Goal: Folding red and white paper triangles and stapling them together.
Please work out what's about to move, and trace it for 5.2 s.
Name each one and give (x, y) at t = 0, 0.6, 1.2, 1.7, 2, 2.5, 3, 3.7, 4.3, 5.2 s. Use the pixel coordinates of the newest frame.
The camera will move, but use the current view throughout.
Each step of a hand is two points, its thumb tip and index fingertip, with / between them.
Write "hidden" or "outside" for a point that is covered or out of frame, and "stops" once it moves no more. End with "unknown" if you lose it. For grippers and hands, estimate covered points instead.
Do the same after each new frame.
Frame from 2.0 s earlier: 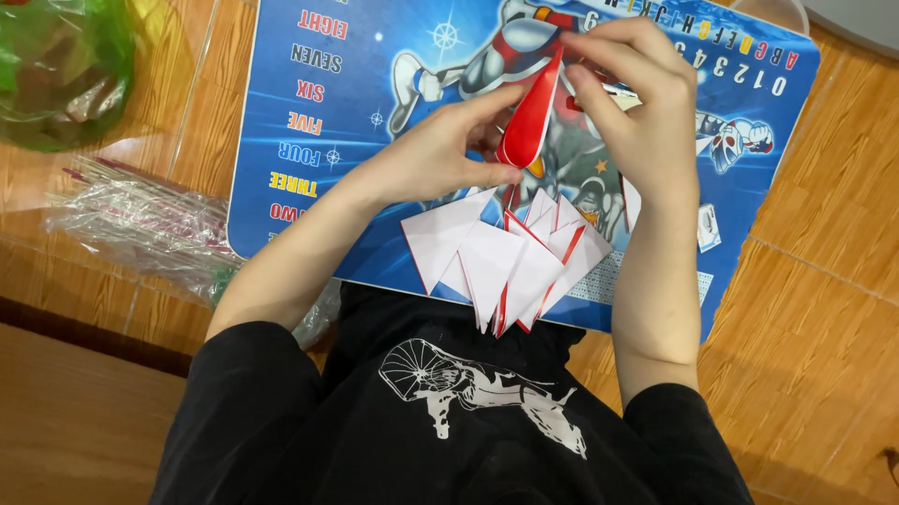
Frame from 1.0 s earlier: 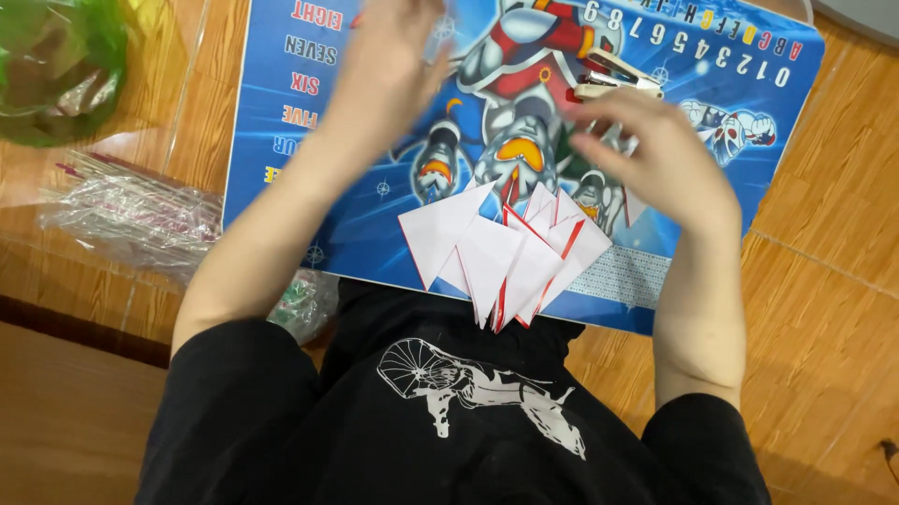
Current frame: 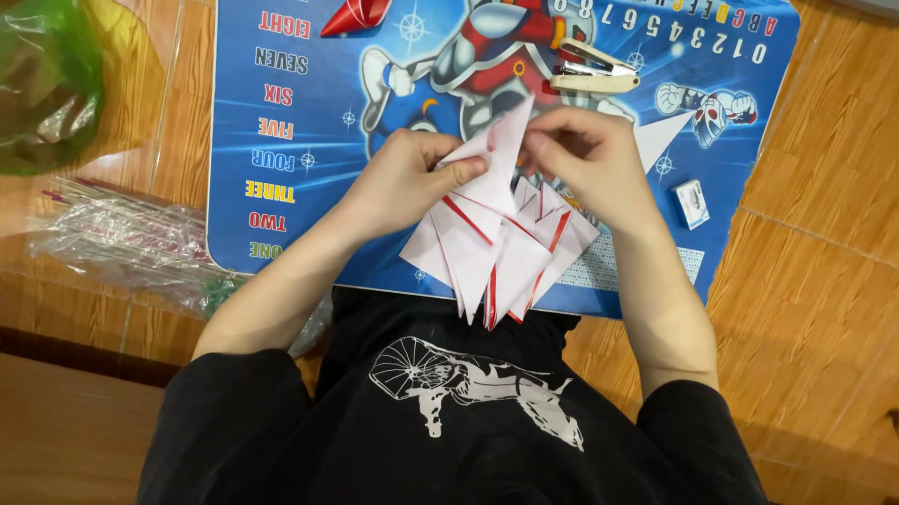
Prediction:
red and white folded paper triangle: (489, 160) (414, 97) (478, 150) (512, 88) (512, 79) (555, 71) (567, 82) (569, 104) (562, 115) (574, 115)
white paper triangle with red edge: hidden (519, 187) (471, 222) stops
left hand: (484, 168)/(467, 177) (417, 101)/(425, 112) (495, 170)/(470, 173) (490, 110)/(494, 72) (489, 67)/(482, 88) (509, 102)/(487, 21) (514, 135)/(526, 88) (518, 133)/(519, 105) (540, 121)/(534, 102) (535, 105)/(541, 96)
right hand: (532, 140)/(524, 136) (554, 159)/(548, 161) (517, 148)/(514, 133) (559, 97)/(562, 54) (545, 101)/(551, 75) (584, 111)/(602, 66) (596, 136)/(626, 80) (601, 146)/(646, 85) (602, 114)/(606, 104) (621, 93)/(632, 102)

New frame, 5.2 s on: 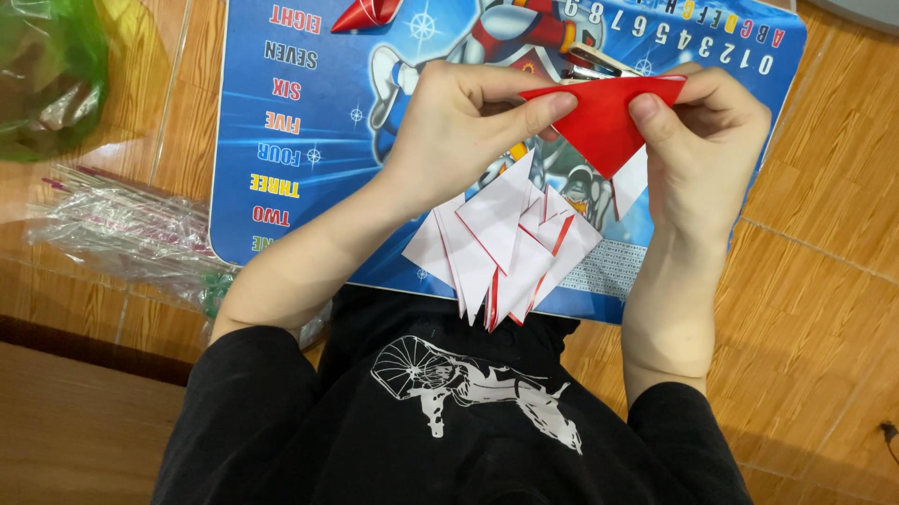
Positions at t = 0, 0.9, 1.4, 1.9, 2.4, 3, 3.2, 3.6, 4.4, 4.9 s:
red and white folded paper triangle: (603, 116) (592, 121) (569, 102) (503, 36) (509, 92) (518, 71) (509, 91) (520, 95) (516, 107) (514, 110)
left hand: (560, 106)/(565, 98) (555, 127)/(561, 55) (567, 81)/(566, 65) outside (513, 80)/(520, 36) (488, 75)/(513, 50) (487, 83)/(512, 56) (505, 100)/(524, 68) (495, 122)/(511, 103) (490, 128)/(505, 113)
right hand: (644, 98)/(653, 108) (627, 122)/(646, 128) (593, 131)/(611, 118) (668, 102)/(674, 96) (530, 75)/(533, 69) (528, 86)/(529, 64) (538, 93)/(540, 80) (543, 102)/(547, 87) (549, 132)/(553, 116) (552, 144)/(544, 130)

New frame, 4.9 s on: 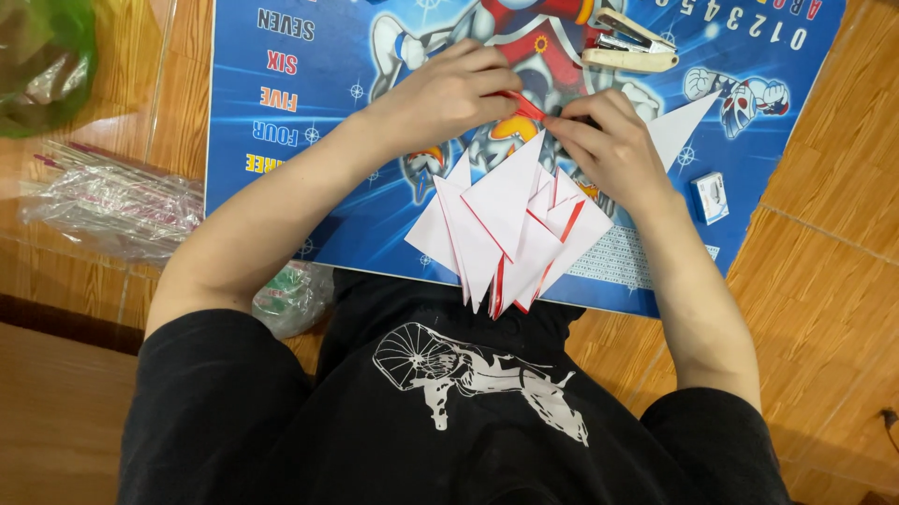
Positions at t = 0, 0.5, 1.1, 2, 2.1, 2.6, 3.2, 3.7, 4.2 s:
red and white folded paper triangle: (518, 102) (522, 105) (483, 85) (493, 91) (485, 89) (492, 91) (503, 99) (536, 31) (568, 78)
left hand: (493, 121)/(509, 106) (492, 120)/(511, 106) (499, 143)/(500, 114) (483, 135)/(483, 104) (506, 153)/(490, 98) (510, 159)/(504, 85) (464, 104)/(504, 58) (526, 37)/(532, 11) (546, 38)/(575, 12)
right hand: (557, 138)/(549, 123) (556, 134)/(554, 119) (570, 148)/(560, 126) (533, 142)/(525, 110) (532, 144)/(525, 110) (546, 167)/(544, 125) (576, 131)/(571, 100) (561, 102)/(551, 70) (580, 109)/(584, 88)

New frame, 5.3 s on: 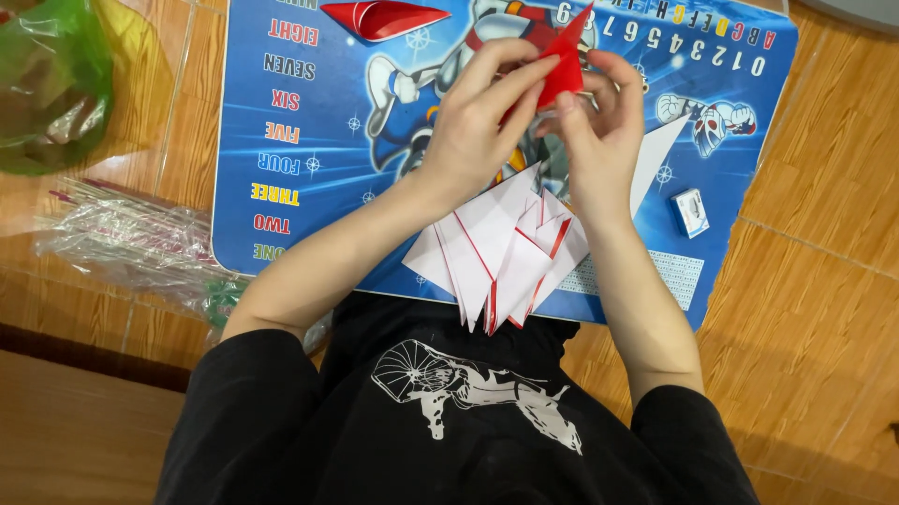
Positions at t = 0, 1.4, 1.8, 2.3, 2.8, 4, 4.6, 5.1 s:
red and white folded paper triangle: (563, 65) (539, 95) (553, 105) (546, 87) (582, 82) (591, 93) (601, 93) (595, 84)
left hand: (537, 88)/(548, 56) (535, 80)/(532, 47) (530, 82)/(534, 82) (518, 71)/(522, 66) (551, 116)/(547, 73) (544, 118)/(549, 87) (550, 123)/(556, 101) (533, 105)/(540, 88)
right hand: (565, 94)/(591, 55) (535, 108)/(546, 92) (540, 108)/(558, 101) (542, 111)/(563, 102) (574, 108)/(560, 102) (570, 116)/(558, 114) (577, 114)/(568, 112) (566, 112)/(563, 100)

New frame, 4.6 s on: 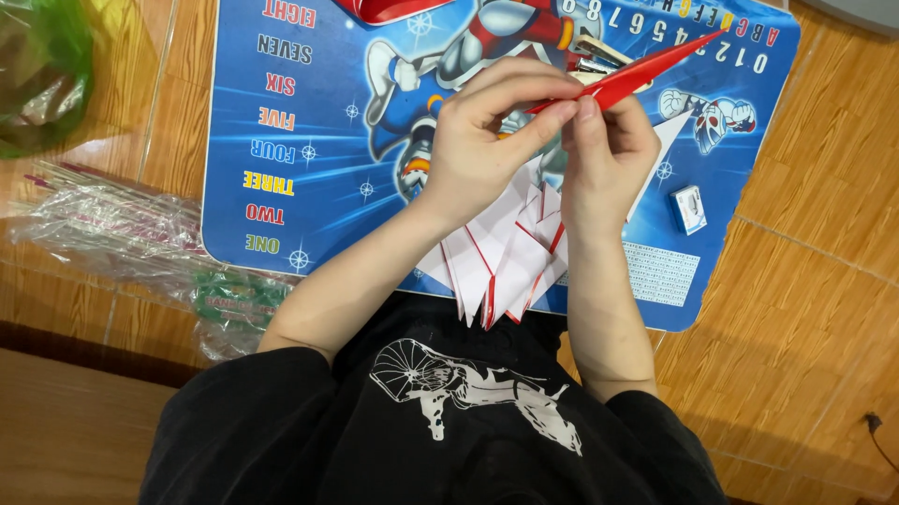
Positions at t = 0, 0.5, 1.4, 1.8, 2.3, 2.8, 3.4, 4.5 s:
red and white folded paper triangle: (618, 81) (611, 72) (588, 58) (619, 76) (621, 101) (598, 85) (580, 79) (616, 82)
cream stapler: (604, 60) (604, 60) (599, 108) (596, 121) (605, 129) (596, 138) (600, 118) (600, 118)
left hand: (564, 113)/(572, 89) (545, 92)/(553, 74) (527, 73)/(537, 56) (543, 96)/(553, 78) (565, 149)/(572, 90) (542, 118)/(566, 54) (534, 106)/(545, 84) (345, 19)/outside
right hand: (590, 103)/(580, 100) (579, 101)/(575, 87) (575, 139)/(593, 76) (572, 150)/(591, 89) (576, 144)/(603, 107) (586, 159)/(587, 106) (610, 113)/(624, 56) (677, 49)/(643, 61)

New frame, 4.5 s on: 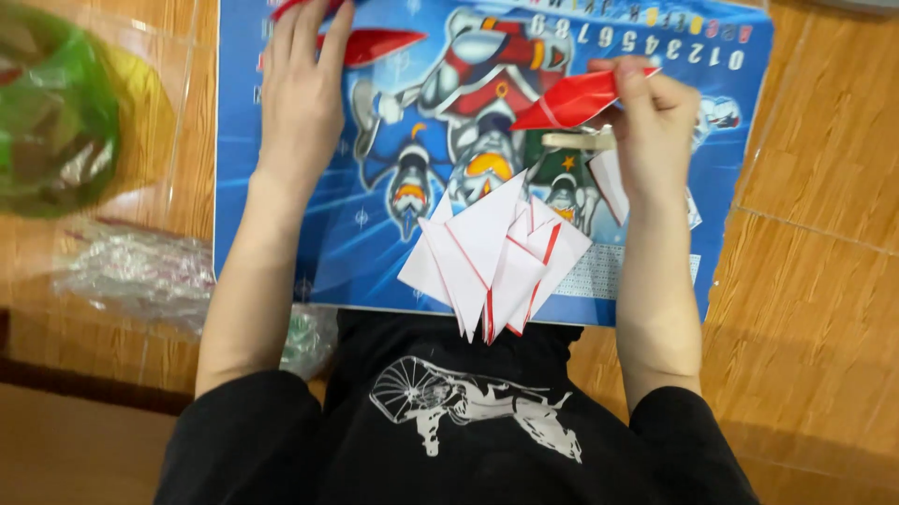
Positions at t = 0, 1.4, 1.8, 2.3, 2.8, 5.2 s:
red and white folded paper triangle: (579, 98) (549, 91) (420, 50) (359, 30) (341, 10) (341, 10)
stack of nested red paper petals: (302, 7) outside stops
left hand: (331, 71)/(346, 11) (529, 142)/(533, 69) (407, 91)/(398, 79) (360, 76)/(350, 54) (501, 253)/(507, 194) (640, 481)/(616, 466)
right hand: (630, 64)/(602, 77) (552, 74)/outside (621, 72)/(646, 27) (647, 107)/(650, 90) (581, 143)/(579, 123) unknown

